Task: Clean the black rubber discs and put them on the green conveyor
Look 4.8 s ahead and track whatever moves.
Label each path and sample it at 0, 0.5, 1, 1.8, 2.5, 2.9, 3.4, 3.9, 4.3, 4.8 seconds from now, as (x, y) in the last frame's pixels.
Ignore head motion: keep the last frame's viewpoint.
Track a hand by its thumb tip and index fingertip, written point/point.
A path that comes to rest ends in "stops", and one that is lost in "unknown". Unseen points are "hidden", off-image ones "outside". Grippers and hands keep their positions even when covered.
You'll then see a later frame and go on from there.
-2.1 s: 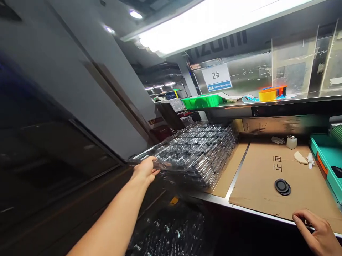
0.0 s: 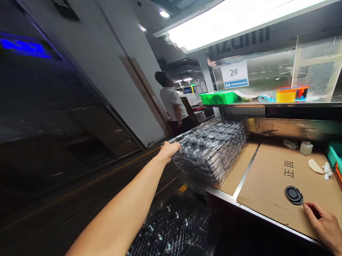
black rubber disc: (293, 195) (293, 195) (293, 195) (293, 195) (293, 195) (293, 195) (293, 195) (292, 192) (298, 192) (301, 192)
right hand: (305, 208)/(304, 207) (306, 208)/(305, 207) (310, 207)/(312, 206) (310, 206)/(314, 205) (312, 206)/(315, 205) unknown

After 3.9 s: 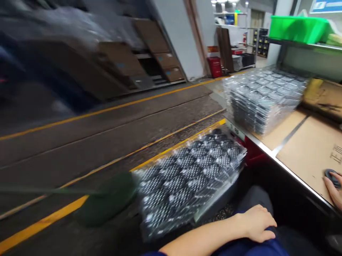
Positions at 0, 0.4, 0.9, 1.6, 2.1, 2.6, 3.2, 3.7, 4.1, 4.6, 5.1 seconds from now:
black rubber disc: (332, 178) outside outside outside (340, 146) (341, 145) (308, 152) (301, 151) (295, 151) (289, 150) (289, 150)
black rubber disc: hidden outside outside outside outside outside outside outside outside (330, 148) (331, 151)
beige half-round sponge: outside outside outside outside outside outside outside outside outside (341, 156) (340, 147)
small white cloth: outside outside outside outside outside outside outside (341, 160) outside outside outside
left hand: (274, 243)/(277, 231) (278, 242)/(284, 238) (328, 195)/(334, 185) outside (334, 140)/(339, 147) (333, 139)/(339, 146) (309, 159)/(311, 154) outside outside (327, 144)/(327, 143) (332, 147)/(339, 150)
right hand: (326, 179)/(328, 174) (334, 183)/(336, 179) (328, 187)/(338, 181) outside outside outside outside (339, 161)/(338, 159) unknown

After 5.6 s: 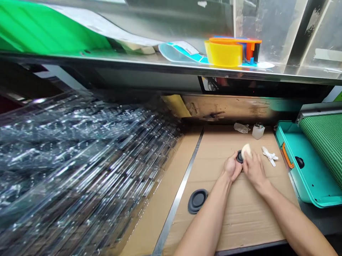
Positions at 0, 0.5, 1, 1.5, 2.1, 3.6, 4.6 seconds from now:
beige half-round sponge: (246, 151) (246, 156) (248, 157) (251, 150) (252, 154) (252, 179) (252, 179)
small white cloth: (270, 156) (270, 156) (270, 156) (270, 156) (270, 156) (256, 156) (261, 123)
left hand: (238, 151)/(244, 151) (242, 151)/(249, 150) (242, 152)/(248, 150) (240, 152)/(246, 151) (242, 152)/(248, 152) (235, 152)/(246, 153) (231, 147)/(243, 147)
right hand: (245, 164)/(242, 155) (245, 159)/(247, 155) (246, 158)/(249, 151) (248, 156)/(249, 148) (248, 156)/(251, 150) (253, 154)/(252, 157) (264, 122)/(262, 122)

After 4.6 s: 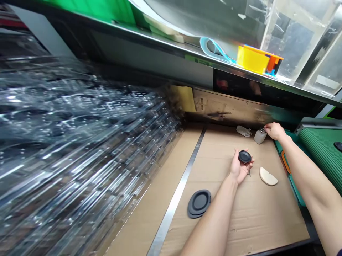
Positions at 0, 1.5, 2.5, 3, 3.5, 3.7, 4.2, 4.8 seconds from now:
black rubber disc: (245, 157) (248, 160) (252, 164) (246, 162) (253, 167) (254, 169) stops
small white cloth: (265, 129) (254, 164) (259, 158) (264, 153) (259, 164) stops
left hand: (236, 148)/(248, 149) (244, 153)/(253, 158) (246, 152)/(254, 157) (241, 154)/(252, 158) (252, 154)/(257, 168) (253, 155)/(258, 170) stops
right hand: (267, 129)/(265, 128) (254, 158)/(252, 161) (261, 155)/(258, 159) (266, 153)/(264, 155) (256, 162)/(255, 164) stops

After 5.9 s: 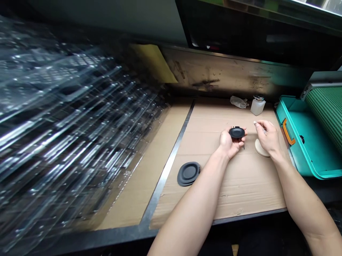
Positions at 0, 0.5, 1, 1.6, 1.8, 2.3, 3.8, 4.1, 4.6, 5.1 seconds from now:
black rubber disc: (237, 133) (245, 136) (247, 138) (247, 137) (248, 137) (240, 134) (240, 136) (242, 131) (237, 133) (237, 131)
small white cloth: (257, 124) (252, 134) (254, 133) (253, 134) (254, 134) (259, 125) (249, 131) (239, 136) (266, 128) (261, 130)
left hand: (232, 127)/(245, 128) (239, 127)/(248, 134) (241, 128)/(251, 133) (242, 127)/(253, 134) (245, 127)/(253, 135) (234, 128)/(246, 128) (237, 128)/(245, 130) (239, 127)/(250, 125) (230, 127)/(241, 124) (231, 125)/(239, 122)
right hand: (256, 124)/(255, 124) (249, 131)/(246, 133) (249, 132)/(247, 135) (249, 133)/(248, 136) (250, 132)/(249, 135) (258, 124)/(258, 125) (248, 131)/(244, 128) (241, 139)/(236, 137) (266, 126)/(263, 126) (258, 133)/(261, 137)

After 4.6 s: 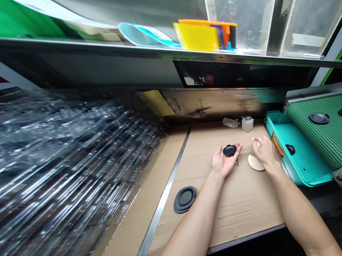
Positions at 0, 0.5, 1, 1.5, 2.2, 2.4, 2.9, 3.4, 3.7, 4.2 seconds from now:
black rubber disc: (230, 151) (229, 149) (233, 149) (231, 148) (234, 149) (236, 150) (237, 150) (235, 146) (236, 146) (236, 152)
small white cloth: (256, 142) (251, 145) (256, 142) (249, 114) (242, 147) (242, 148) (242, 145) (240, 148) (242, 147) (243, 144)
left hand: (222, 146)/(233, 142) (223, 144)/(230, 140) (226, 142)/(234, 142) (224, 141)/(233, 141) (224, 140)/(238, 142) (229, 142)/(239, 143) (231, 145)/(238, 142) (232, 145)/(238, 142) (234, 145)/(238, 142) (229, 142)/(237, 142)
right hand: (255, 141)/(253, 140) (248, 148)/(252, 151) (255, 142)/(255, 144) (251, 113)/(249, 114) (236, 146)/(237, 146) (238, 145)/(238, 148) (237, 145)/(237, 149) (237, 146)/(237, 150) (238, 145)/(237, 150) (245, 140)/(243, 145)

